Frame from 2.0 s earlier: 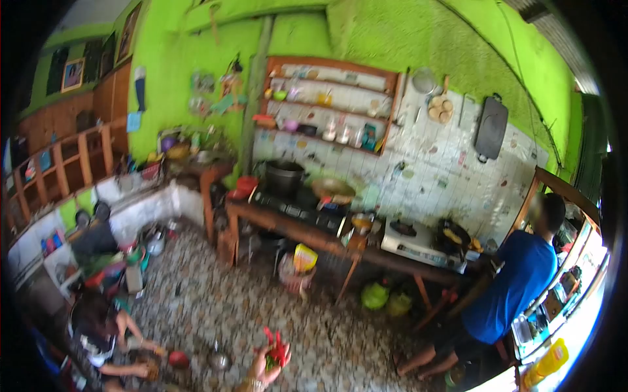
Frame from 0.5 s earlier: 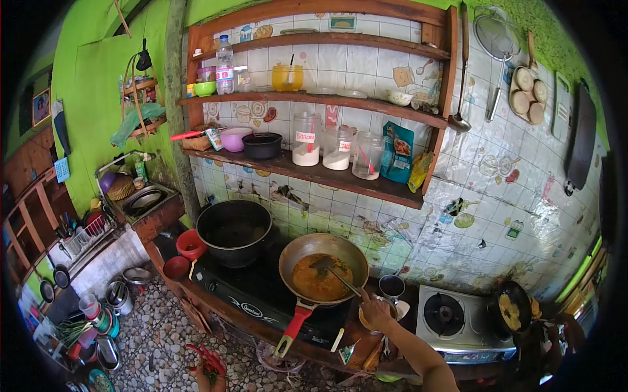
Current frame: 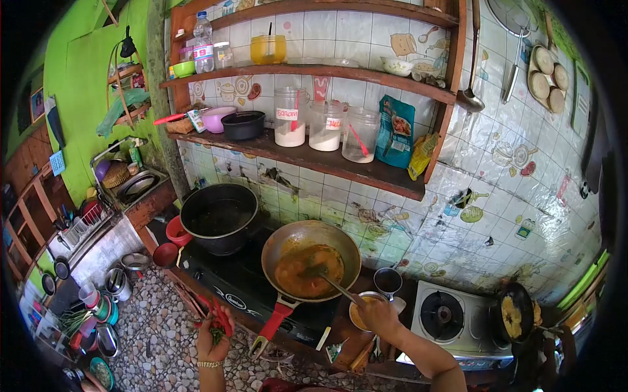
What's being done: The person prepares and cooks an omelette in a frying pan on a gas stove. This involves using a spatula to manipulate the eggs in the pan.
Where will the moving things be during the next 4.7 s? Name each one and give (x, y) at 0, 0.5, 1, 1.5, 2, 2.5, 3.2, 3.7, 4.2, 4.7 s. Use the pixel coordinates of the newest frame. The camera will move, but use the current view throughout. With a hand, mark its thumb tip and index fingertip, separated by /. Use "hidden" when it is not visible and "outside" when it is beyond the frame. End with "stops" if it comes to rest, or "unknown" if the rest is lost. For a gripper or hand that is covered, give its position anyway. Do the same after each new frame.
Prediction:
bunch of red chili peppers: (218, 318) (253, 265) (283, 244) (295, 250) (296, 237) (303, 228) (326, 233) (311, 240) (318, 256) (267, 276)
metal spatula with black handle: (336, 285) (344, 272) (340, 265) stops
left hand: (208, 314)/(213, 311) (244, 259)/(251, 261) (276, 234)/(286, 236) (292, 238)/(300, 238) (292, 240)/(296, 244) (298, 232)/(303, 237) (311, 222)/(318, 214) (310, 231)/(314, 231) (320, 247)/(324, 249) (260, 262)/(266, 258)
right hand: (360, 310)/(358, 295) (371, 302)/(370, 291) (298, 259)/(303, 246) (293, 226)/(291, 234) (295, 218)/(299, 217) (301, 214)/(302, 218) (320, 217)/(319, 223) (321, 234)/(323, 232) (332, 250)/(330, 253) (323, 302)/(317, 301)

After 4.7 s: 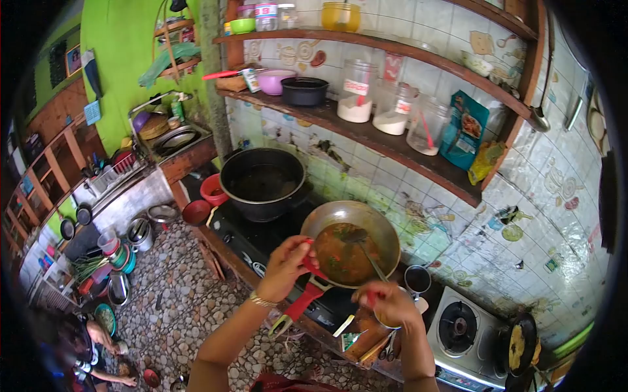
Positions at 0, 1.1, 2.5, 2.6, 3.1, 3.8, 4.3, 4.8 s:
bunch of red chili peppers: (310, 263) (260, 373) (236, 360) (237, 358) (229, 357) (298, 374) (332, 362) (312, 321)
black-handled scissors: (389, 347) (389, 347) (389, 347) (389, 347) (389, 347) (389, 347) (389, 347) (401, 361)
left hand: (305, 247)/(311, 244) (262, 367)/(269, 369) (240, 363)/(245, 361) (242, 361)/(246, 358) (235, 353)/(236, 354) (300, 377)/(302, 380) (331, 370)/(336, 368) (319, 338)/(326, 332)
right hand: (361, 300)/(354, 297) (262, 375)/(264, 384) (251, 368)/(254, 380) (253, 365)/(255, 377) (268, 326)/(272, 321) (370, 362)/(369, 360) (391, 357)/(393, 358) (397, 371)/(390, 372)

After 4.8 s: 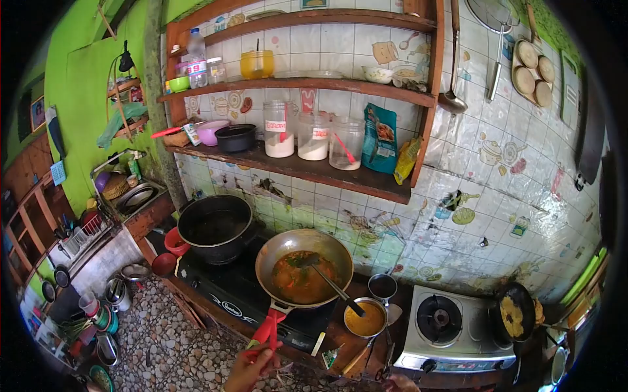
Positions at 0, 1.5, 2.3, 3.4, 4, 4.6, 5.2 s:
bunch of red chili peppers: (265, 336) (277, 277) (285, 272) (288, 271) (287, 271) (283, 270) (282, 266)
black-handled scissors: (386, 367) (283, 296) (298, 292) (300, 292) (298, 294) (296, 294) (301, 293)
left hand: (274, 350)/(281, 345) (278, 284)/(286, 271) (289, 275)/(296, 267) (297, 269)/(297, 274) (298, 268)/(294, 275) (296, 266)/(294, 272) (297, 265)/(296, 270)
right hand: (385, 376)/(379, 379) (269, 294)/(275, 308) (285, 294)/(295, 305) stops

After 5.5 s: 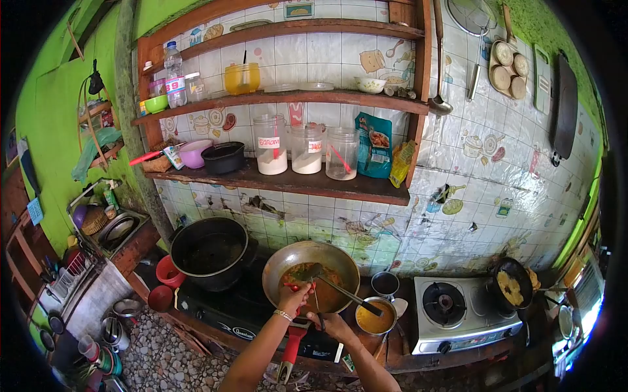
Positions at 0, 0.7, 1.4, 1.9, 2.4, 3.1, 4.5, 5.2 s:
bunch of red chili peppers: (297, 287) (295, 286) (298, 287) (260, 294) (249, 321) (238, 354) (300, 304) (301, 300)
metal spatula with black handle: (346, 292) (346, 292) (346, 292) (337, 287) (325, 274) (364, 311) (338, 296) (338, 296)
black-handled scissors: (319, 309) (319, 309) (320, 310) (352, 291) (341, 281) (383, 312) (320, 313) (317, 308)
left hand: (310, 284)/(310, 287) (311, 284)/(308, 286) (313, 285)/(310, 288) (275, 290)/(275, 293) (258, 362)/(258, 364) (238, 343)/(241, 339) (305, 302)/(307, 306) (310, 295)/(307, 299)
right hand: (310, 314)/(316, 325) (313, 313)/(317, 328) (312, 314)/(317, 323) (346, 306)/(360, 305) (349, 299)/(356, 288) (402, 321)/(399, 310) (317, 320)/(314, 331) (310, 315)/(317, 325)

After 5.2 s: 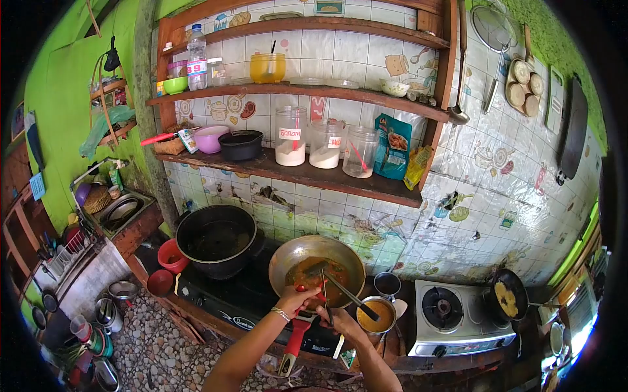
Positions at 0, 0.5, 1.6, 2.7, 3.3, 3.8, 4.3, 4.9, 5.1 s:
bunch of red chili peppers: (310, 293) (309, 287) (308, 280) stops
left hand: (319, 289)/(316, 292) (319, 284)/(314, 289) (319, 274)/(316, 280) (318, 279)/(316, 280) stops

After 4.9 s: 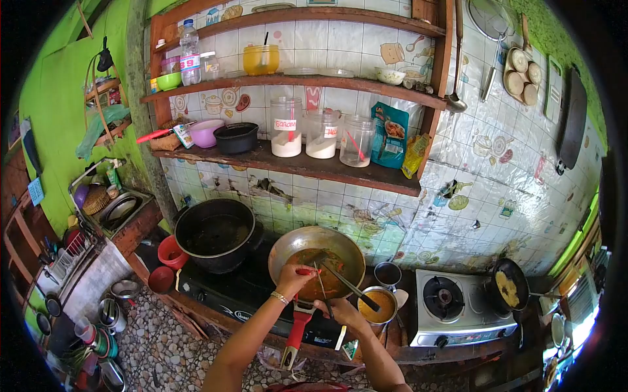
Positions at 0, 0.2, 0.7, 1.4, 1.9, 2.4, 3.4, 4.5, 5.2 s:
bunch of red chili peppers: (306, 271) (306, 271) (284, 273) (305, 268) (313, 279) (311, 279) (310, 271) stops
black-handled scissors: (325, 295) (324, 295) (368, 299) (332, 307) (331, 296) (328, 295) (325, 293) stops
left hand: (316, 273)/(315, 273) (315, 272)/(313, 271) (289, 271)/(288, 264) (303, 265)/(299, 255) (313, 275)/(306, 272) (313, 274)/(305, 272) (316, 267)/(309, 268) (313, 268)/(314, 271) (320, 270)/(318, 273)
right hand: (315, 302)/(323, 311) (316, 301)/(324, 312) (355, 301)/(362, 304) (325, 314)/(328, 327) (323, 300)/(327, 316) (322, 301)/(323, 315) (319, 296)/(319, 308) (323, 296)/(321, 310) (318, 297)/(319, 308)

